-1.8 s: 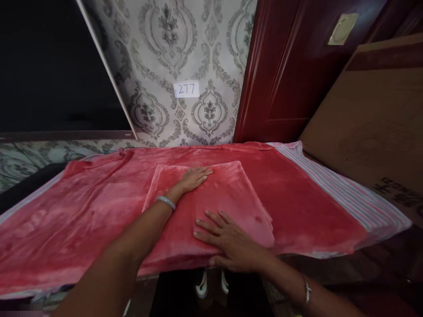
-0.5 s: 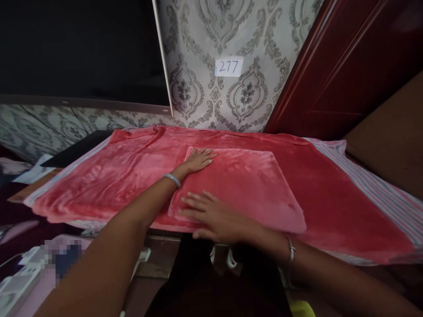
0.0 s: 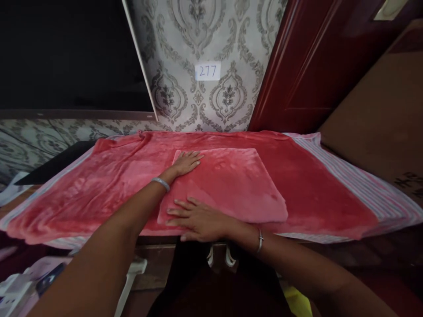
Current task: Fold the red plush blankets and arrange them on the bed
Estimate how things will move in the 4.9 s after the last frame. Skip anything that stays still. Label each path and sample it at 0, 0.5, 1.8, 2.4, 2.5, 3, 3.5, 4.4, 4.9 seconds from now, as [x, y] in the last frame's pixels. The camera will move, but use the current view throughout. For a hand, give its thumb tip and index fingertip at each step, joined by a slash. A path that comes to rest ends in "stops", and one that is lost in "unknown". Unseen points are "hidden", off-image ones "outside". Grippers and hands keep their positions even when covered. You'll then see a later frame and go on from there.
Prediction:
left hand: [199, 162]/[203, 156] [192, 159]/[188, 151] [219, 164]/[216, 156] [218, 164]/[215, 155] [216, 163]/[213, 153] [197, 182]/[195, 169] [197, 180]/[195, 168] [224, 200]/[222, 184] [164, 182]/[161, 178]
right hand: [179, 241]/[165, 222] [244, 156]/[243, 149] [219, 160]/[218, 153] [219, 161]/[219, 153] [221, 160]/[221, 153] [242, 182]/[242, 170] [242, 181]/[242, 170] [226, 194]/[222, 182] [281, 181]/[275, 175]

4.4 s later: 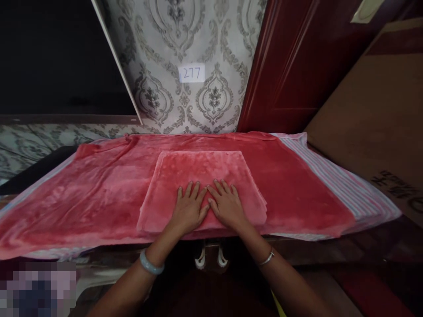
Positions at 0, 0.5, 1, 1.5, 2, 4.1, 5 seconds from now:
folded red plush blanket: [202, 189] [202, 193] [201, 193] [205, 197] [202, 195] [226, 183] [228, 188]
left hand: [208, 205]/[206, 189] [145, 190]/[145, 185] [156, 186]/[155, 183] [155, 191]/[156, 185] [154, 192]/[150, 183] [194, 183]/[195, 179] [196, 188]/[195, 178]
right hand: [210, 200]/[207, 187] [264, 185]/[260, 178] [250, 184]/[244, 179] [253, 189]/[250, 184] [248, 191]/[248, 182] [243, 218]/[242, 198] [252, 166]/[252, 167]

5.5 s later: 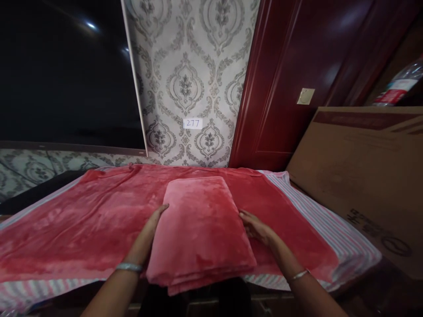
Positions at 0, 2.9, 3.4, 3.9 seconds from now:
left hand: [167, 210]/[168, 204] outside outside outside

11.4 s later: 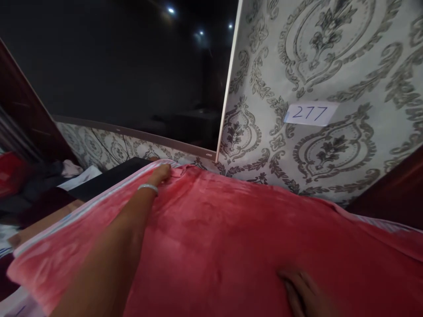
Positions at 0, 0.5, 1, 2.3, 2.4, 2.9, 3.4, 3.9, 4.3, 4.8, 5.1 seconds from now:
spread red plush blanket: [231, 251] [238, 250] [247, 248] outside [341, 316] [340, 311] [323, 285] [294, 258] [296, 260] [288, 257] [282, 255]

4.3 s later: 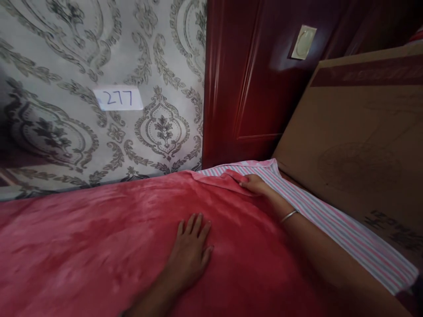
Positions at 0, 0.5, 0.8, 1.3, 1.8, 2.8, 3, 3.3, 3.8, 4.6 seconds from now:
left hand: [210, 246]/[212, 224] [211, 250]/[213, 226] [210, 248]/[212, 225] [213, 251]/[212, 224] [212, 246]/[213, 222] [208, 243]/[209, 222] [207, 243]/[209, 221] [208, 243]/[210, 221] [207, 236]/[207, 217] [210, 235]/[207, 215]
right hand: [240, 182]/[242, 182] [252, 165]/[255, 164] [255, 167]/[257, 168] [254, 168]/[257, 169] [265, 177]/[266, 180] [245, 171]/[246, 167] [236, 172]/[235, 166] [227, 172]/[227, 166] [273, 203]/[271, 194] [324, 225]/[326, 231]

